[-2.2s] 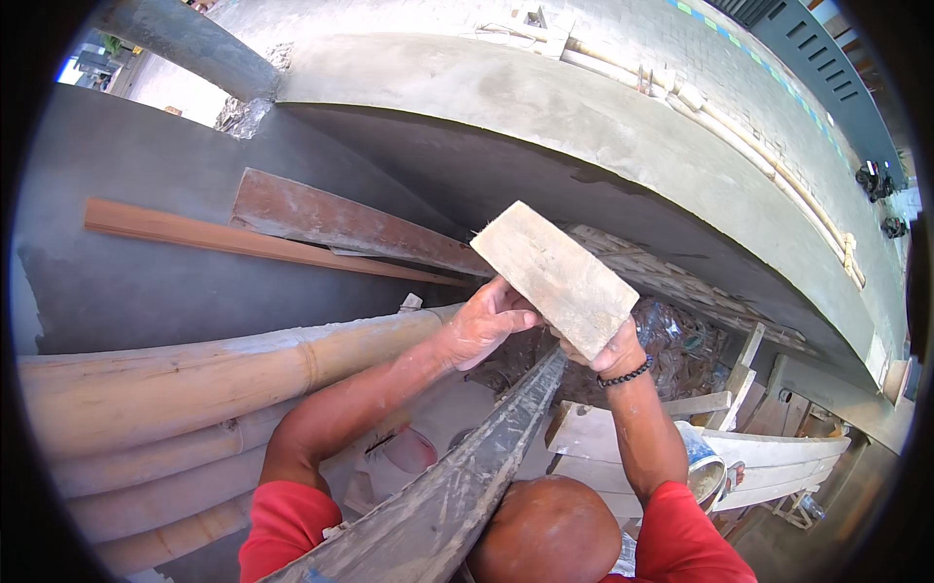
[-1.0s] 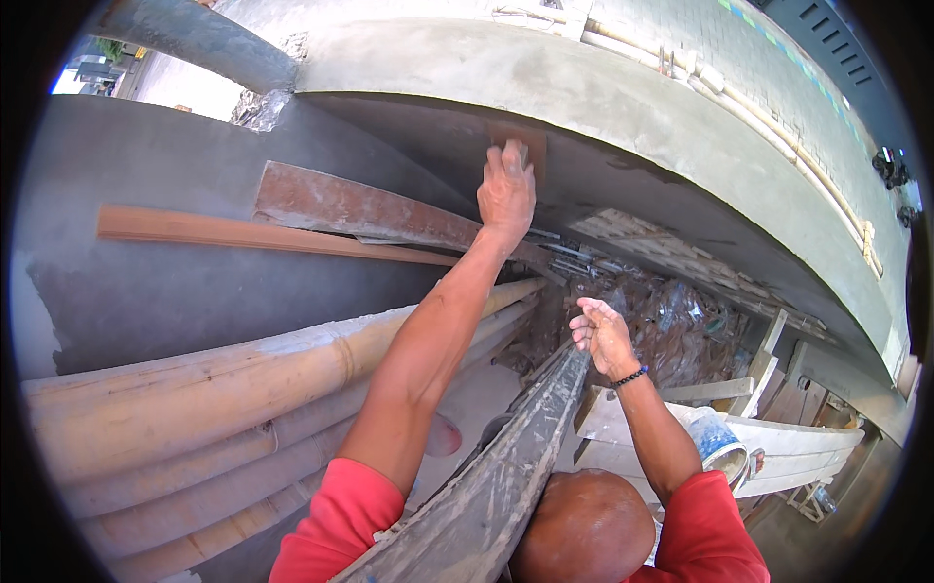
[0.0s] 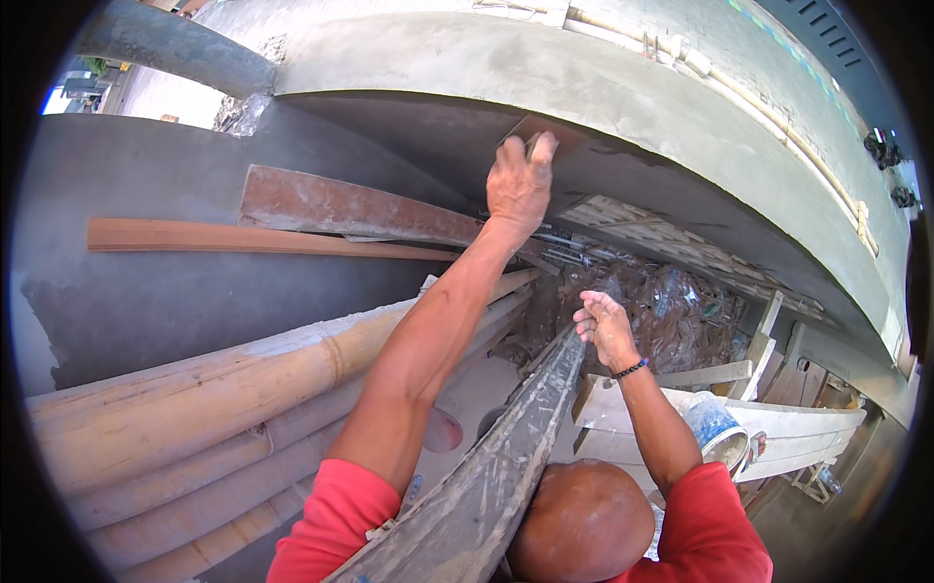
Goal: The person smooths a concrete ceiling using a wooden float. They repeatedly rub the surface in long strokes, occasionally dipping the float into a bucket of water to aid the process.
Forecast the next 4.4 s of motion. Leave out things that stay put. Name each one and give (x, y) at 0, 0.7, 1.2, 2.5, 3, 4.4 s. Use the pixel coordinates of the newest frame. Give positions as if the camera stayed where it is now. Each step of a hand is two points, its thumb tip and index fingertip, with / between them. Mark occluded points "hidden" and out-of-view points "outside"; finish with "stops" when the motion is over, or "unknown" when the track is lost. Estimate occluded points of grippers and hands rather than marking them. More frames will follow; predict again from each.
wooden float: (539, 140) (477, 152) (474, 149) (598, 287) (590, 97) (413, 79)
left hand: (537, 164)/(542, 134) (488, 170)/(466, 136) (486, 171)/(465, 138) (588, 302)/(594, 272) (555, 273)/(547, 245) (558, 287)/(560, 275)
right hand: (589, 303)/(582, 298) (592, 306)/(588, 300) (593, 308)/(588, 302) (634, 296)/(584, 288) (636, 110)/(615, 49) (461, 62)/(431, 31)

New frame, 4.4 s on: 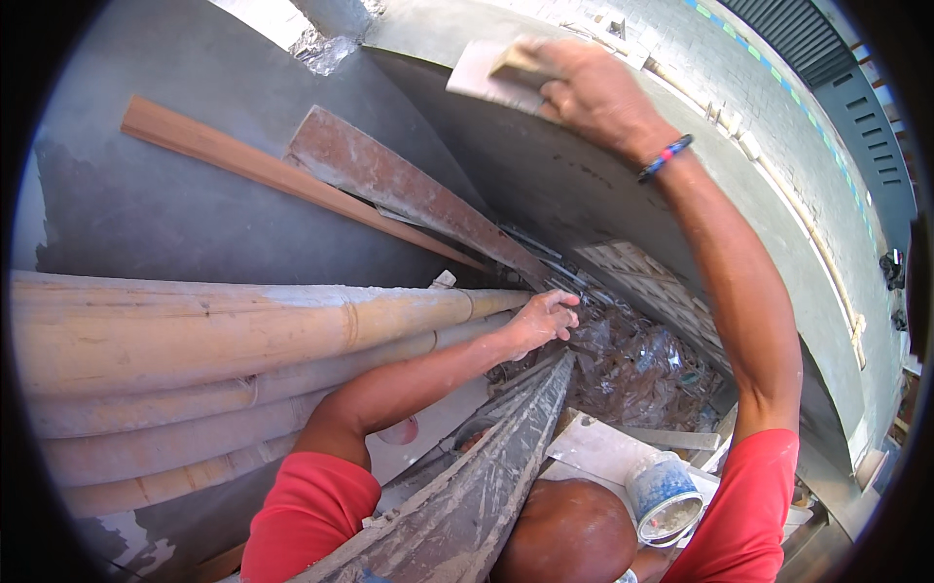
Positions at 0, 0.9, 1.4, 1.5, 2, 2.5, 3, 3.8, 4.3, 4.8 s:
wooden float: (508, 77) (524, 225) (509, 103) (517, 105) (553, 146) (536, 156) (499, 138) (533, 117) (591, 146) (623, 291)
left hand: (574, 316)/(577, 305) (524, 232)/(509, 207) (526, 119)/(484, 88) (535, 125)/(500, 93) (567, 168)/(539, 131) (553, 173)/(524, 141) (515, 149)/(485, 123) (545, 136)/(515, 106) (599, 169)/(575, 133) (613, 291)/(618, 266)
right hand: (559, 78)/(539, 39) (586, 268)/(563, 268) (578, 324)/(571, 319) (580, 326)/(573, 320) (582, 336)/(576, 328) (584, 338)/(579, 330) (581, 342)/(577, 334) (582, 347)/(579, 339) (578, 347)/(574, 340) (606, 332)/(583, 324)

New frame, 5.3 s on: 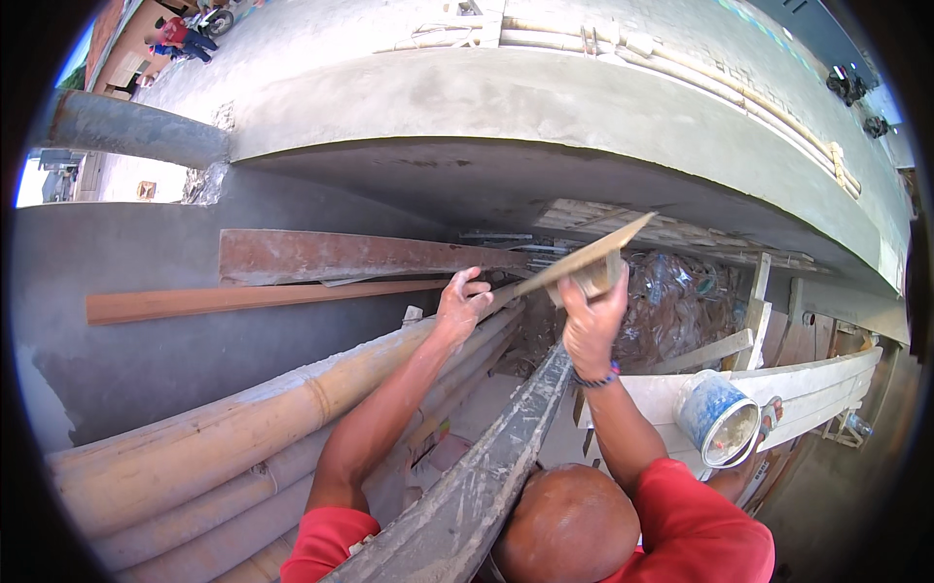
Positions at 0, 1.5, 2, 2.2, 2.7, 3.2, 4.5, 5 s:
wooden float: (581, 267) (603, 207) (661, 193) (620, 196) (637, 211) (698, 213) (673, 103) (645, 77)
left hand: (493, 296)/(477, 269) (491, 320)/(486, 304) (487, 327)/(481, 310) (497, 338)/(492, 320) (494, 343)/(492, 325) (490, 341)/(488, 323) (494, 341)/(493, 323) (502, 339)/(499, 320)
right hand: (562, 278)/(589, 252) (578, 210)/(612, 212) (629, 195)/(656, 202) (603, 200)/(634, 203) (627, 213)/(650, 216) (681, 211)/(695, 219) (703, 111)/(690, 78) (672, 90)/(660, 56)

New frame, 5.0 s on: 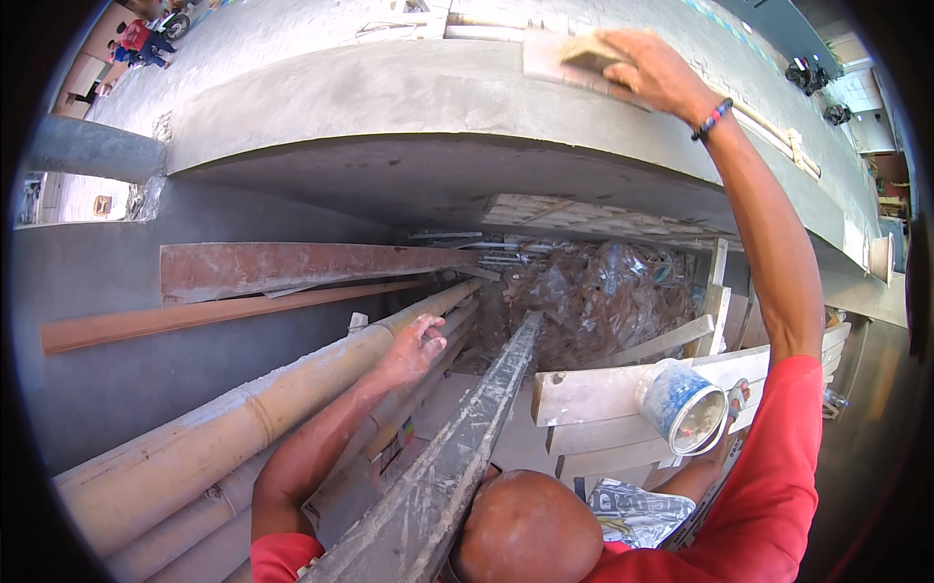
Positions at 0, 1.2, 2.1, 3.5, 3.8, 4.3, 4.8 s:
wooden float: (581, 60) (493, 174) (409, 218) (432, 116) (497, 31) (439, 144) (443, 137)
right hand: (610, 72)/(597, 37) (479, 182)/(519, 183) (411, 234)/(437, 223) (472, 79)/(450, 49) outside (401, 165)/(452, 152) (398, 160)/(443, 153)

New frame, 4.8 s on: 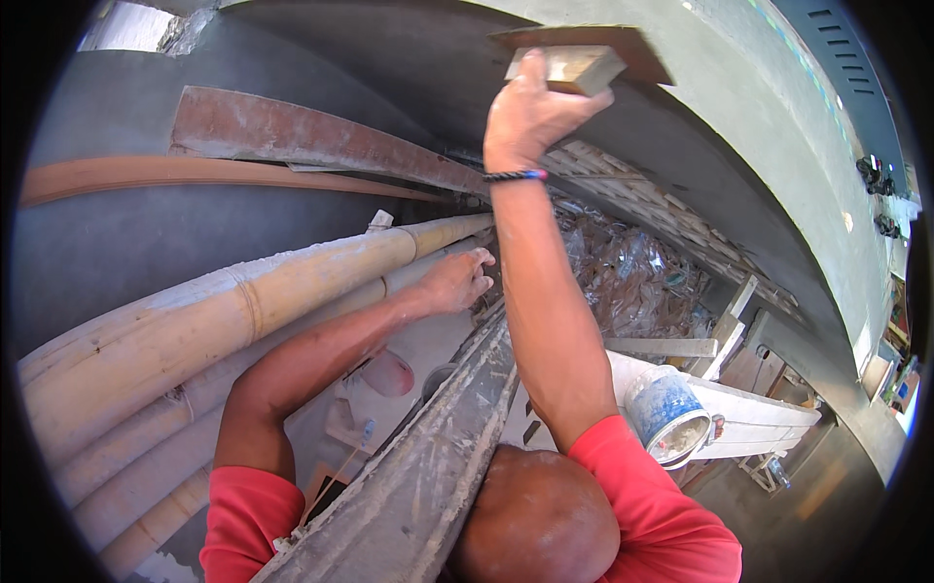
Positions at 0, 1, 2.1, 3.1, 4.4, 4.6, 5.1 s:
wooden float: (579, 60) (704, 40) outside (476, 89) (365, 40) outside (599, 210)
left hand: (485, 284)/(484, 266) (488, 280)/(489, 261) (492, 282)/(491, 261) (474, 85)/(445, 89) (367, 41)/(330, 34) outside (561, 218)/(596, 174)
right hand: (522, 61)/(568, 76) (709, 51)/outside outside (553, 225)/(540, 225) (551, 267)/(546, 258) (547, 269)/(543, 260) (626, 235)/(526, 191)

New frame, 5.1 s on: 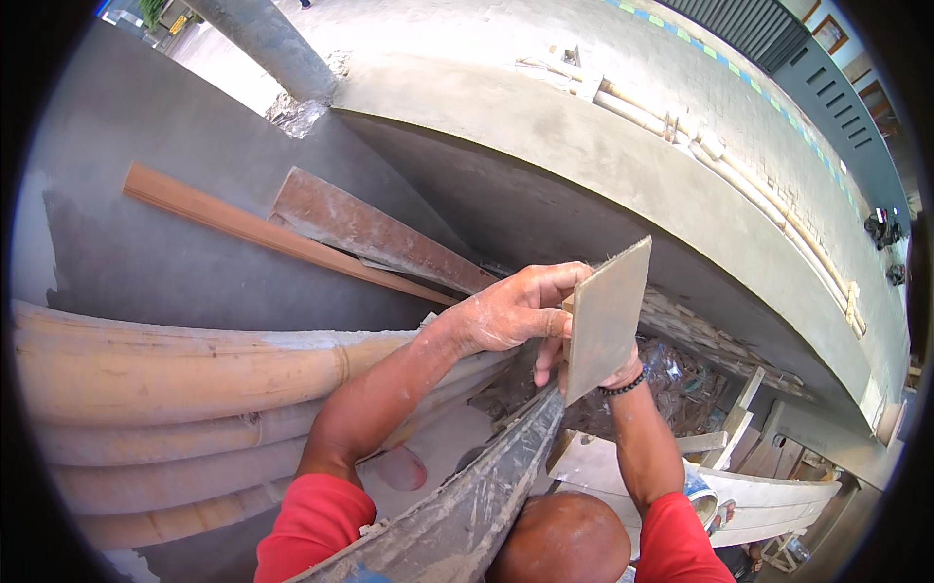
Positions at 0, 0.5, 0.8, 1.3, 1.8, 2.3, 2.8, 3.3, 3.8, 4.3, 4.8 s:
wooden float: (606, 318) (605, 125) (494, 130) (491, 102) (787, 248) (633, 368) (719, 536) (689, 528) (720, 487) (757, 317) (745, 307)
left hand: (580, 323)/(605, 294) (533, 289)/(533, 277) (534, 304)/(537, 293) (546, 321)/(548, 314) (534, 330)/(538, 322) (509, 360)/(514, 355) (535, 457)/(550, 425) (533, 479)/(549, 455) (539, 492)/(566, 464) stops
right hand: (625, 334)/(558, 306) (635, 149)/(633, 104) (538, 121)/(512, 99) (517, 111)/(517, 85) (789, 254)/(800, 240) (633, 385)/(643, 368) (735, 531)/(728, 533) (674, 496)/(674, 495) (727, 505)/(732, 490) (749, 314)/(752, 323) (738, 308)/(738, 313)

